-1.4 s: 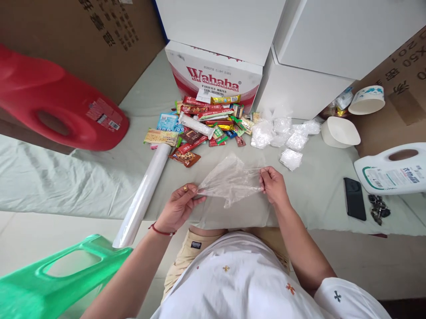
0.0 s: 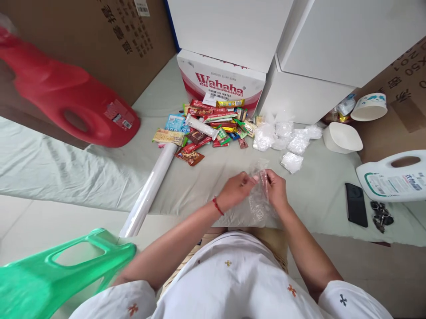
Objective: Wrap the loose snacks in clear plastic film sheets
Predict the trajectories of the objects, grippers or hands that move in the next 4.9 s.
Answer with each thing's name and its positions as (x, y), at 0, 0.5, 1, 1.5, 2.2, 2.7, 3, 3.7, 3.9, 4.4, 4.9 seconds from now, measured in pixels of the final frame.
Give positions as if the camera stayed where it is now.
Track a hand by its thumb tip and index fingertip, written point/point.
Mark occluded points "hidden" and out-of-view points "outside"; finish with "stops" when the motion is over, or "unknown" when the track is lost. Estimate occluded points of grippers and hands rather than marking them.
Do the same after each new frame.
clear plastic film sheet: (260, 191) (247, 185) (244, 178) (242, 176) (250, 183) (256, 182) (257, 182) (249, 175) (246, 179) (246, 185) (241, 186)
left hand: (256, 178)/(247, 186) (224, 166)/(225, 172) (215, 162)/(212, 172) (213, 158)/(213, 167) (213, 163)/(210, 168) (210, 189)/(205, 193) (247, 193)/(251, 196) (222, 157)/(225, 152) (225, 159)/(226, 154) (235, 169)/(230, 157) (230, 173)/(225, 159)
right hand: (261, 175)/(259, 179) (262, 166)/(262, 170) (270, 165)/(272, 168) (264, 198)/(258, 198) (231, 198)/(225, 186) (230, 197)/(228, 179) (228, 197)/(222, 184) (231, 207)/(220, 199) (226, 219)/(213, 213) (255, 164)/(261, 158) (253, 148)/(251, 149)

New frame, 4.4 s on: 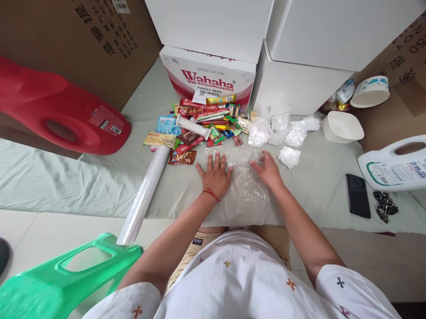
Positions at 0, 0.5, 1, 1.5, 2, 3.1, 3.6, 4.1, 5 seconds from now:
clear plastic film sheet: (241, 184) (235, 184) (229, 184) stops
white wrapped snack bar: (194, 127) (194, 127) (204, 131) (232, 181) (234, 180) (226, 179) stops
left hand: (231, 167)/(225, 155) (225, 171)/(220, 157) (221, 169)/(219, 157) (211, 167)/(211, 155) (211, 166)/(210, 156) unknown
right hand: (251, 161)/(257, 154) (248, 144)/(246, 145) (213, 138)/(212, 132) (246, 186)/(241, 179) (247, 182)/(241, 176) (228, 175)/(232, 172) (208, 125)/(212, 114) unknown

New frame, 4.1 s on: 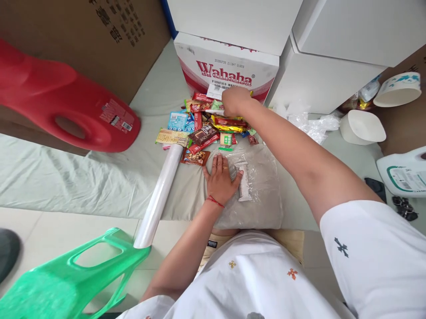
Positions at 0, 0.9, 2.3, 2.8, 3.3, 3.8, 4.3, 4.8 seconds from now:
white biscuit stick packet: hidden (280, 148) (249, 112) stops
light green snack bar: hidden (309, 147) (235, 182) stops
yellow snack bar: (230, 128) (230, 128) (230, 128) (243, 128) (245, 180) (235, 179) (237, 184) (247, 194)
red snack bar: hidden hidden hidden hidden (238, 186) (238, 186) (232, 191) (246, 204)
left hand: (240, 171)/(225, 156) (235, 169)/(227, 156) (231, 169)/(226, 157) (232, 168)/(227, 157) (231, 168)/(227, 157) (227, 167)/(226, 157) (211, 185)/(221, 172) (217, 206)/(220, 199)

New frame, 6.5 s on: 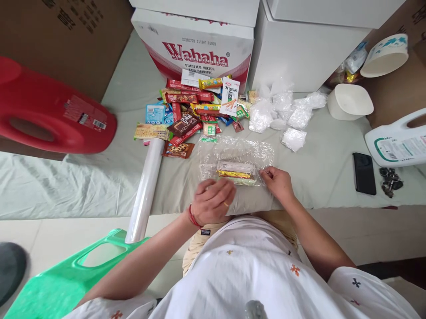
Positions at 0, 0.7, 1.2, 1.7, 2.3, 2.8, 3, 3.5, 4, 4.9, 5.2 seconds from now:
clear plastic film sheet: (236, 164) (237, 165) (235, 171) (235, 171) (234, 172) (248, 173) (253, 172) (249, 173) (250, 175) (248, 177) (245, 176)
white wrapped snack bar: (236, 167) (236, 167) (236, 166) (235, 165) (234, 166) (243, 167) (246, 167) (241, 167) stops
light green snack bar: (241, 182) (241, 182) (229, 181) (219, 181) (222, 182) (235, 182) (240, 182) (253, 182) (254, 183) (254, 185) (256, 187)
yellow snack bar: (235, 175) (235, 175) (228, 174) (222, 174) (224, 177) (241, 177) (248, 176) (254, 175) (256, 177) (256, 180) (256, 183)
left hand: (225, 189)/(235, 184) (232, 179)/(242, 172) (230, 181)/(238, 179) (209, 168)/(210, 151) (211, 163)/(203, 167) (228, 166)/(227, 171) (232, 169)/(238, 168) (237, 181)/(240, 165) (237, 181)/(239, 167) (237, 182)/(242, 168) (238, 184)/(242, 168)
right hand: (261, 170)/(264, 178) (235, 142)/(237, 138) (239, 180)/(229, 178) (239, 180)/(223, 179) (232, 193)/(236, 191) (230, 192)/(236, 192) (234, 194)/(235, 192) (278, 169)/(277, 164) (282, 170)/(281, 166) (266, 173)/(269, 178) (258, 171)/(262, 176)

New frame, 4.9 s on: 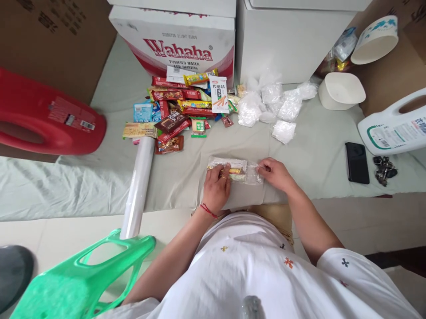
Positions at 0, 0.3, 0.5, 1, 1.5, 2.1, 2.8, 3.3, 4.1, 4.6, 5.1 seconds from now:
clear plastic film sheet: (234, 170) (230, 170) (222, 167) (220, 169) (228, 167) (223, 161) (218, 182) (229, 180) (344, 100) (340, 86) (344, 90)
white wrapped snack bar: (230, 163) (227, 164) (221, 163) (222, 162) (232, 162) (223, 155) (215, 189) (224, 183) (342, 104) (335, 85) (339, 89)
light green snack bar: (237, 177) (238, 177) hidden hidden hidden hidden (228, 171) (241, 172) hidden hidden hidden
yellow snack bar: (235, 171) (234, 172) hidden hidden hidden hidden (217, 179) (231, 175) (311, 114) (347, 86) (350, 89)
left hand: (227, 177)/(231, 163) (228, 178)/(232, 163) (228, 178)/(232, 163) (213, 181)/(218, 164) (223, 172)/(229, 160) (222, 170)/(221, 149) (220, 180)/(223, 155) (234, 167)/(242, 165) (214, 183)/(222, 178) (211, 191)/(216, 191) (214, 193)/(217, 194)
right hand: (255, 167)/(259, 172) (246, 165)/(250, 169) (230, 162)/(231, 166) (226, 178)/(220, 163) (228, 183)/(219, 171) (230, 175)/(224, 157) (225, 182)/(224, 178) (239, 181)/(239, 181) (351, 115)/(349, 115) (325, 107)/(332, 105) unknown

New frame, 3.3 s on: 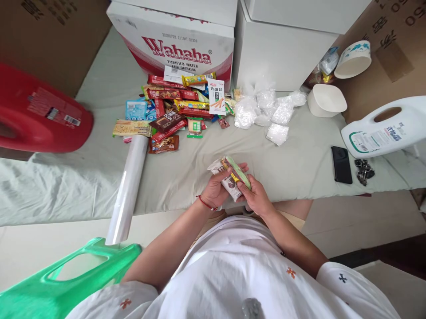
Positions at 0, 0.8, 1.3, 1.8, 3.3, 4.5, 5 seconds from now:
clear plastic film sheet: (230, 177) (332, 110) (329, 98) (331, 100) stops
white wrapped snack bar: (225, 181) (330, 113) (325, 96) (327, 99) stops
yellow snack bar: (232, 173) (304, 121) (335, 98) stops
folded clear plastic film sheet: (277, 135) (277, 135) (277, 135) hidden (239, 165) (238, 175) (242, 180)
left hand: (232, 166)/(239, 165) (213, 182)/(219, 178) (209, 191)/(212, 191) (212, 192)/(214, 194) (228, 159)/(223, 164) (240, 181)/(235, 183) (236, 168)/(231, 173)
right hand: (237, 181)/(236, 181) (337, 122)/(335, 122) (314, 114)/(320, 113) unknown

